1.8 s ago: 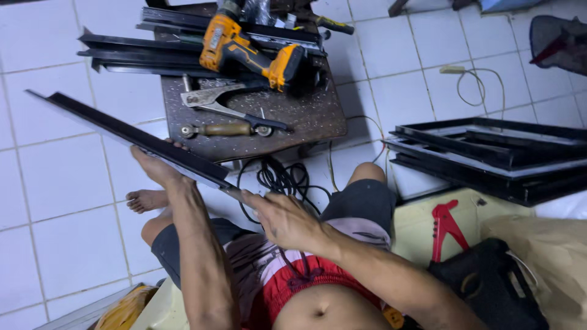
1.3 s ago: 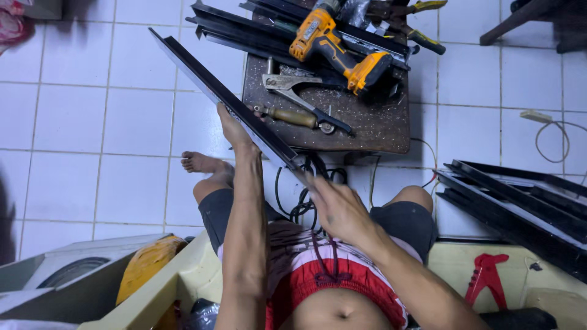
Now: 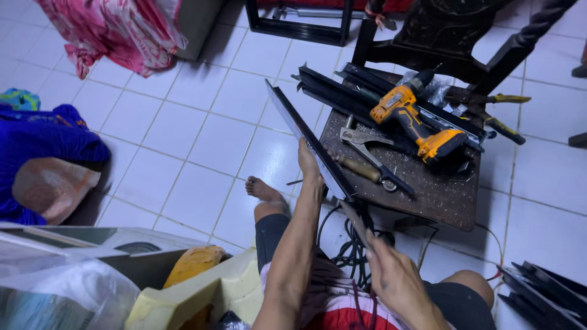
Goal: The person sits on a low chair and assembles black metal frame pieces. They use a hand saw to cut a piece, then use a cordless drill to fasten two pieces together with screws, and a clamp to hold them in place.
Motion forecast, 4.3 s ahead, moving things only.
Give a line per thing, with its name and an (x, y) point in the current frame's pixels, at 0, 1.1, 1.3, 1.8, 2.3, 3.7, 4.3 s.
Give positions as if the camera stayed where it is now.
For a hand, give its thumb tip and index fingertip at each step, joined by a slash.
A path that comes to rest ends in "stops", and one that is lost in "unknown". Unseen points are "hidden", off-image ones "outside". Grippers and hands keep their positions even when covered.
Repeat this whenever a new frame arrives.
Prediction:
flat metal hand file: (358, 225) (438, 217) (465, 202) (426, 173) (387, 163) (374, 222) (388, 253)
black mitred aluminium frame piece: (310, 142) (302, 128) (289, 102) (376, 169) (360, 125) (318, 121) (311, 130)
left hand: (305, 134)/(321, 139) (298, 125)/(315, 130) (335, 144)/(321, 130) (340, 126)/(337, 119) (352, 154)/(375, 159) (318, 146)/(343, 146) (305, 136)/(326, 132)
right hand: (366, 239)/(363, 217) (432, 254)/(434, 233) (439, 225)/(437, 221) (427, 211)/(403, 185) (379, 197)/(382, 180) (386, 248)/(386, 228) (405, 291)/(405, 265)

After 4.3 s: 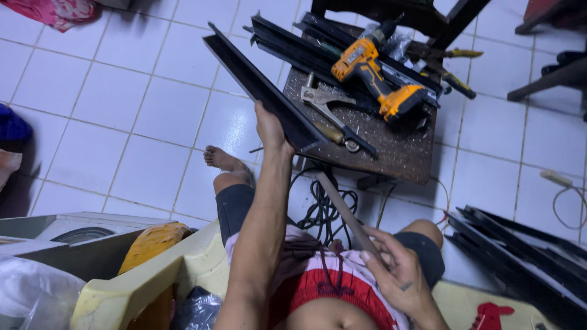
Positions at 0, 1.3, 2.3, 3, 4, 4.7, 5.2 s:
flat metal hand file: (349, 218) (326, 198) (325, 196) (325, 179) (320, 188) (328, 197) (459, 312)
black mitred aluminium frame piece: (264, 93) (267, 98) (271, 95) (286, 92) (263, 92) (285, 106) (258, 136)
left hand: (257, 101)/(280, 96) (264, 110)/(289, 114) (266, 108)/(289, 109) (276, 114)/(293, 117) (254, 98)/(273, 98) (273, 131)/(291, 131) (251, 134)/(257, 127)
right hand: (366, 252)/(365, 228) (331, 217)/(330, 200) (327, 200)/(325, 185) (330, 205)/(328, 193) (332, 215)/(329, 197) (327, 213)/(326, 204) outside/(466, 328)

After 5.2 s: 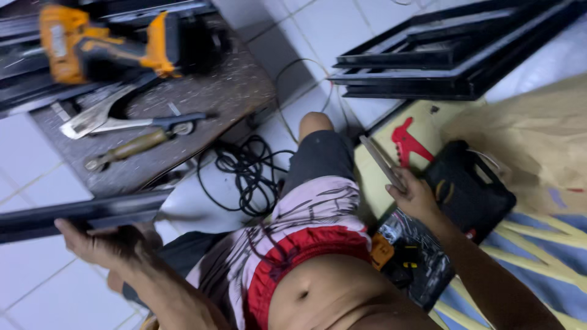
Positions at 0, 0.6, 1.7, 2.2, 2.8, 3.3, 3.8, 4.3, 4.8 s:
flat metal hand file: (383, 165) hidden outside (201, 1) (253, 8) (389, 20) (273, 82) (180, 139) (162, 177)
black mitred aluminium frame piece: (78, 216) (117, 173) (137, 133) (126, 153) (87, 168) stops
black mitred aluminium frame piece: (93, 36) (93, 36) (93, 36) (93, 36) (148, 46) (262, 32) (87, 135) outside outside
orange and black cordless drill: (115, 50) (115, 50) (115, 50) (115, 50) (136, 76) (129, 80) (128, 73) stops
left hand: (65, 224)/(72, 205) (159, 153)/(134, 179) (191, 151)/(166, 146) (198, 141)/(153, 128) (210, 106)/(174, 77) (209, 103)/(166, 77) (157, 140)/(139, 135) (56, 197)/(77, 177) (60, 179)/(87, 171)
right hand: (389, 189)/(396, 171) (417, 172)/(427, 160) (202, 23)/(202, 3) (218, 25)/(219, 15) (270, 30)/(266, 25) (380, 47)/(380, 48) (269, 119)/(270, 115) (194, 176)/(185, 165) (183, 200)/(177, 184)

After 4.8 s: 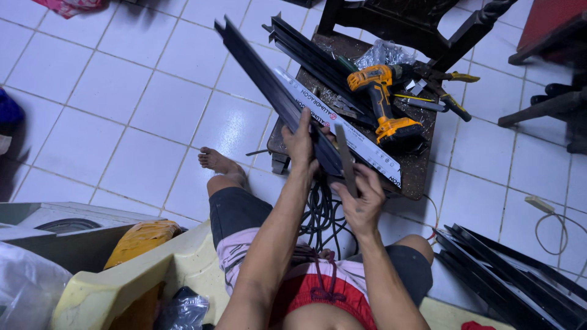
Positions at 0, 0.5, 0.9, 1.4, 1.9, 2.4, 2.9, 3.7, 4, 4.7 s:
flat metal hand file: (347, 163) (331, 209) (313, 184) (328, 186) (345, 224) (321, 178) (333, 200) (331, 207) (330, 202) (325, 196)
black mitred aluminium frame piece: (280, 99) (271, 108) (269, 109) (282, 99) (266, 101) (277, 88) (282, 113) (277, 109) (274, 105) (271, 102)
left hand: (302, 111)/(305, 120) (260, 113)/(289, 119) (261, 117)/(290, 121) (273, 113)/(301, 121) (256, 107)/(286, 116) (269, 108)/(298, 117) (268, 110)/(292, 111) (269, 107)/(293, 108) (263, 107)/(286, 113) (264, 109)/(286, 114)
right hand: (339, 186)/(348, 175) (343, 244)/(343, 223) (327, 221)/(325, 201) (337, 212)/(335, 193) (358, 262)/(359, 237) (337, 212)/(337, 192) (351, 239)/(349, 217) (333, 217)/(327, 195) (339, 216)/(334, 196) (335, 218)/(332, 202)

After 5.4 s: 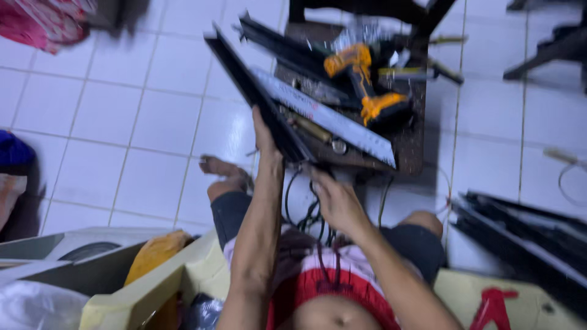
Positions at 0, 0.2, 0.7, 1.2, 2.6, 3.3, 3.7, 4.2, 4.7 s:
flat metal hand file: (314, 176) (314, 196) (310, 184) (314, 169) (333, 197) (316, 179) (305, 163) (314, 121) (413, 41)
black mitred aluminium frame piece: (259, 99) (256, 114) (265, 114) (263, 100) (252, 107) (260, 111) (260, 104) (244, 105) (288, 36)
left hand: (254, 115)/(277, 118) (253, 110)/(276, 115) (255, 109)/(278, 111) (255, 114)/(278, 117) (261, 108)/(238, 104) (273, 114)/(251, 111) (271, 114)/(252, 108) (263, 117)/(239, 113) (289, 154)/(266, 126)
right hand: (319, 193)/(315, 181) (324, 206)/(318, 189) (318, 197)/(311, 182) (315, 184)/(311, 170) (348, 229)/(347, 213) (335, 205)/(330, 188) (327, 193)/(321, 176) (327, 161)/(329, 142) (371, 103)/(391, 85)

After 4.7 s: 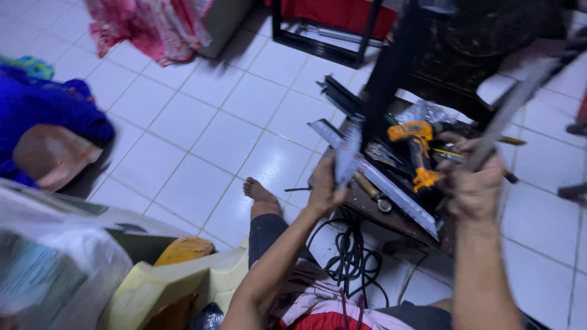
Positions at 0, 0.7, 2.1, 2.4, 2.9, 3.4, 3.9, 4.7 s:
flat metal hand file: (500, 121) (459, 204) (359, 245) (360, 245) (361, 202) (379, 240) (360, 237) (366, 225)
black mitred aluminium frame piece: (381, 87) (377, 184) (313, 128) (320, 132) (329, 118) (327, 130) (327, 131) (334, 126)
left hand: (346, 185)/(336, 154) (357, 165)/(373, 172) (306, 119)/(324, 129) (313, 119)/(333, 134) (324, 122)/(342, 141) (318, 115)/(338, 134) (320, 126)/(337, 143) (327, 129)/(342, 146)
right hand: (443, 162)/(468, 152) (379, 203)/(409, 193) (360, 259)/(361, 239) (362, 250)/(364, 230) (363, 243)/(365, 225) (390, 281)/(393, 260) (362, 263)/(363, 245) (360, 245)/(362, 230)

